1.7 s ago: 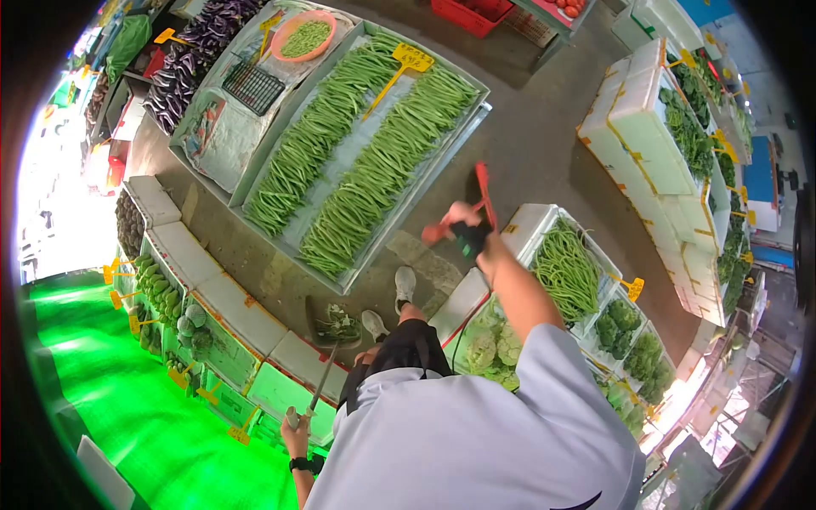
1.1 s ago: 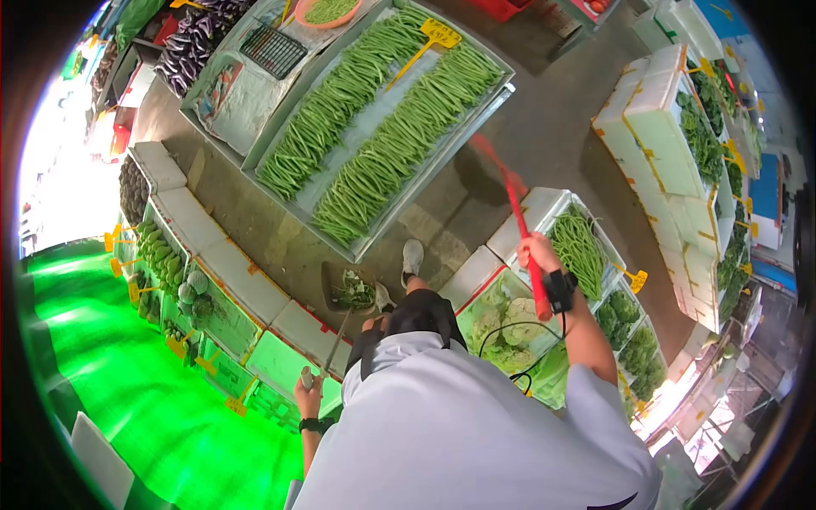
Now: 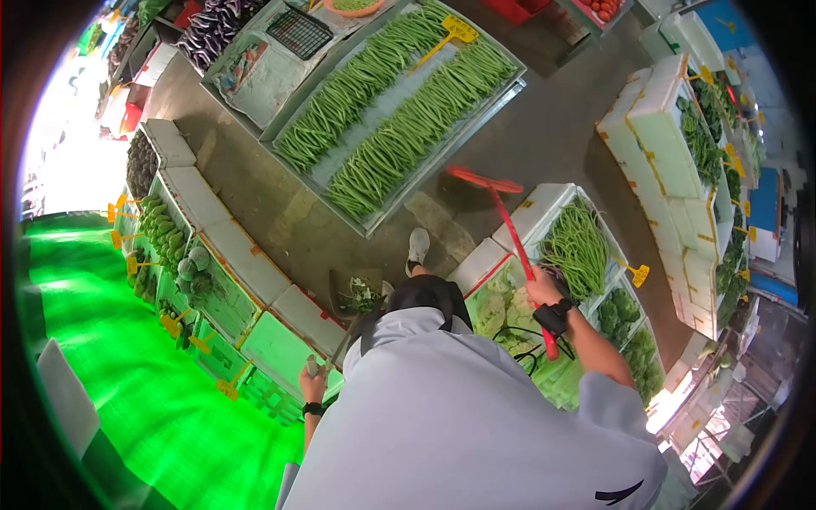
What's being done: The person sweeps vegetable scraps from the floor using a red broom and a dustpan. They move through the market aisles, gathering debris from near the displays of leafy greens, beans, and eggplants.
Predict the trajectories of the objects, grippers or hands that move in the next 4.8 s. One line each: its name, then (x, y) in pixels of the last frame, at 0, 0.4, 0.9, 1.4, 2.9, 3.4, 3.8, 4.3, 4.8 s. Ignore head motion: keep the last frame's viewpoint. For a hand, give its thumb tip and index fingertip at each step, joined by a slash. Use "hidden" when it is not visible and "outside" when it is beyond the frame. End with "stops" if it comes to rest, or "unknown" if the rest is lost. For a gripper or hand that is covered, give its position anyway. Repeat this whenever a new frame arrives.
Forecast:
red broom: (509, 223) (509, 192) (451, 269) (480, 271) (499, 251) (456, 291) (435, 297) (393, 311) (355, 353)
long-handled dustpan: (356, 295) (348, 289) (333, 300) (319, 333) (359, 329) (345, 325) (312, 307) (274, 284) (264, 295)
left hand: (322, 366)/(320, 368) (323, 370)/(321, 371) (312, 364)/(309, 360) (306, 374)/(303, 369) (323, 390)/(320, 391) (315, 382)/(309, 373) (282, 352)/(280, 347) (253, 325)/(251, 318) (239, 319)/(236, 311)
right hand: (528, 282)/(524, 270) (508, 228)/(513, 220) (474, 329)/(477, 311) (489, 318)/(491, 311) (497, 301)/(505, 284) (477, 350)/(480, 329) (447, 363)/(455, 343) (395, 364)/(406, 350) (367, 403)/(367, 399)

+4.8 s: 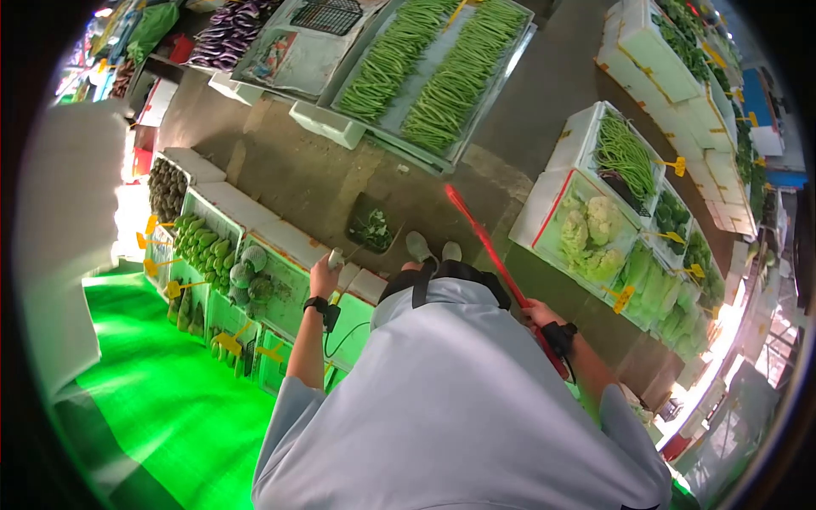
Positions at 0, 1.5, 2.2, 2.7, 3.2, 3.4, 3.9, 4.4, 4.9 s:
red broom: (493, 255) (486, 250) (421, 230) (459, 232) (455, 222) (439, 221) (370, 225) (334, 230) (301, 195)
long-handled dustpan: (371, 226) (399, 190) (396, 182) (384, 189) (372, 218) (363, 241) (336, 267) (256, 261) (217, 192)
left hand: (342, 264)/(336, 257) (373, 204)/(381, 197) (391, 204)/(398, 198) (355, 226)/(359, 216) (350, 259)/(344, 254) (350, 278)/(342, 273) (320, 295)/(314, 292) (244, 291)/(241, 287) (187, 224)/(185, 217)
right hand: (521, 309)/(519, 306) (474, 292)/(481, 292) (408, 276)/(415, 265) (467, 296)/(476, 282) (487, 269)/(488, 263) (483, 252)/(484, 246) (394, 208)/(398, 212) (348, 210)/(350, 218) (313, 201)/(311, 207)

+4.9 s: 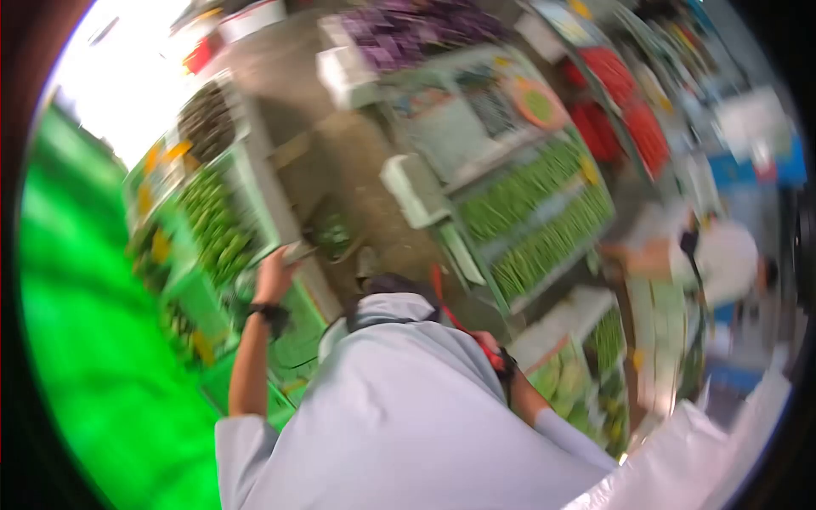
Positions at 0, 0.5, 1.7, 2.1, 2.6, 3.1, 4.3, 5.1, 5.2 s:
red broom: (453, 319) (440, 289) (401, 180) (364, 194) (370, 170) (353, 196) (350, 152) (347, 151) (344, 143)
long-handled dustpan: (331, 231) (343, 166) (353, 123) (346, 63) (334, 63) (334, 63) (374, 106) stops
left hand: (300, 262)/(294, 247) (294, 156)/(294, 149) (331, 112)/(332, 112) (323, 40)/(329, 36) outside outside (340, 105)/(350, 107) (337, 99)/(348, 105) (337, 99)/(347, 105)
right hand: (464, 332)/(463, 338) (438, 315)/(436, 317) (404, 182)/(408, 188) (371, 204)/(373, 207) (360, 227)/(358, 228) (345, 221)/(343, 217) (298, 142)/(308, 159) (283, 138)/(299, 149) (279, 133)/(292, 147)

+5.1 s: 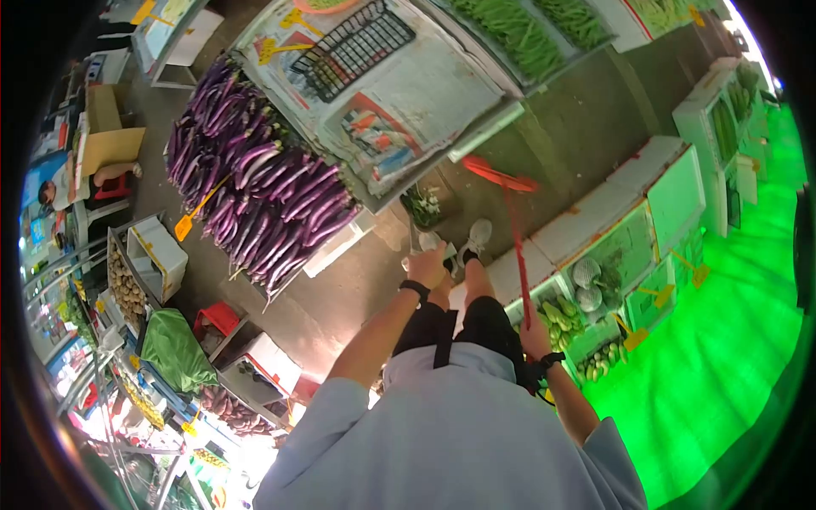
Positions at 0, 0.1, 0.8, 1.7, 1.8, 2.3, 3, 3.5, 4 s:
red broom: (518, 236) (514, 244) (550, 253) (525, 261) (525, 257) (502, 246) (530, 237) (458, 277) (492, 260)
long-handled dustpan: (427, 201) (430, 203) (426, 213) (411, 213) (412, 212) (419, 205) (412, 209) (402, 218) (389, 227)
left hand: (439, 265)/(441, 247) (440, 265)/(441, 248) (433, 259)/(435, 249) (421, 259)/(423, 246) (422, 259)/(424, 245) (427, 256)/(430, 242) (426, 256)/(430, 244) (429, 251)/(433, 240) (410, 264)/(412, 257)
right hand: (526, 323)/(532, 299) (529, 332)/(538, 310) (550, 301)/(552, 295) (566, 278)/(559, 274) (567, 269)/(564, 268) (503, 261)/(509, 264) (530, 271)/(534, 268) (468, 331)/(474, 308) (511, 331)/(522, 303)

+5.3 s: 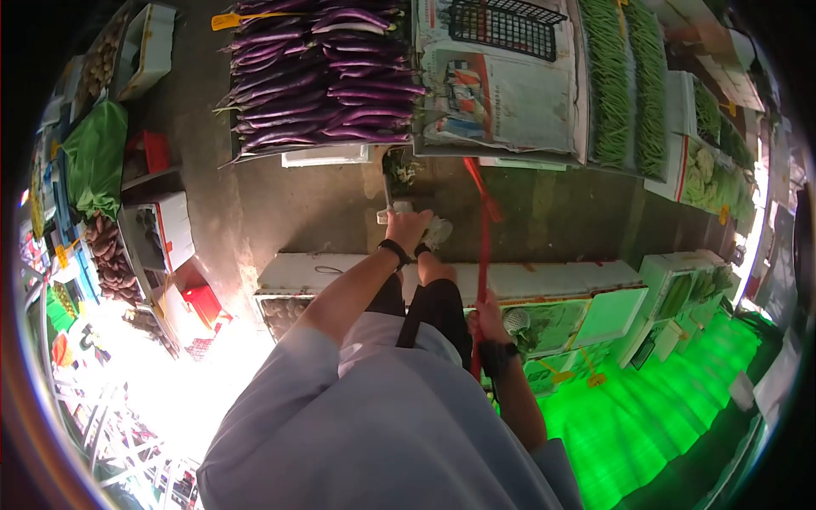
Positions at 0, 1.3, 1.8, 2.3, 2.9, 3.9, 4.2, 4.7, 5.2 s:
red broom: (485, 249) (455, 270) (525, 318) (568, 338) (630, 265) (626, 246) (606, 266) (616, 291) (613, 287)
long-handled dustpan: (405, 172) (403, 175) (436, 200) (467, 229) (529, 231) (521, 230) (520, 235) (514, 237) (530, 242)
left hand: (420, 224)/(424, 220) (411, 227)/(414, 220) (388, 238)/(388, 225) (401, 253)/(397, 242) (458, 294)/(451, 281) (447, 294)/(440, 290) (449, 293)/(443, 289) (445, 285)/(440, 284) (460, 303)/(458, 301)
right hand: (472, 305)/(481, 286) (463, 347)/(467, 324) (500, 384)/(507, 369) (536, 371)/(543, 368) (613, 270)/(613, 267) (604, 278)/(611, 267) (586, 310)/(594, 295) (592, 324)/(600, 313) (593, 305)/(596, 300)

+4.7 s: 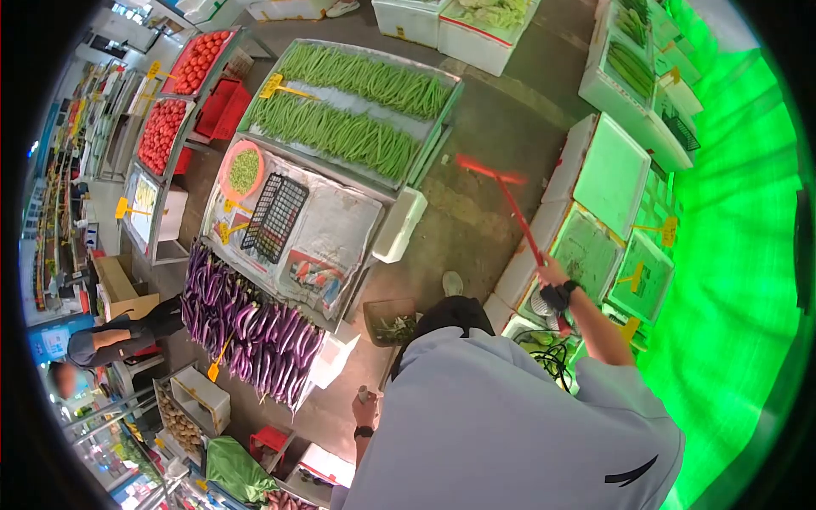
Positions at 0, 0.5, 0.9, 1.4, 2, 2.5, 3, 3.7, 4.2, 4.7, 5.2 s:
red broom: (520, 219) (541, 198) (537, 232) (541, 205) (544, 222) (501, 282) (495, 297) (482, 318) (482, 303) (487, 272) (482, 268)
long-handled dustpan: (390, 323) (402, 311) (413, 309) (407, 303) (405, 311) (400, 310) (370, 323) (374, 335) (375, 337) (369, 339) (365, 342)
left hand: (374, 394)/(373, 395) (375, 401)/(374, 401) (374, 394)/(373, 394) (371, 397)/(371, 399) (369, 384)/(367, 386) (354, 378)/(352, 379) (341, 374)/(338, 370) (332, 379)/(332, 377) (337, 393)/(336, 392) (340, 398)/(337, 396) (343, 406)/(341, 404)
right hand: (536, 268)/(537, 247) (543, 236)/(548, 224) (550, 273)/(551, 259) (541, 242)/(545, 230) (547, 274)/(553, 257) (502, 322)/(506, 308) (493, 346)/(502, 329) (482, 374)/(490, 353) (480, 344)/(481, 329) (502, 333)/(502, 310) (522, 325)/(514, 304)

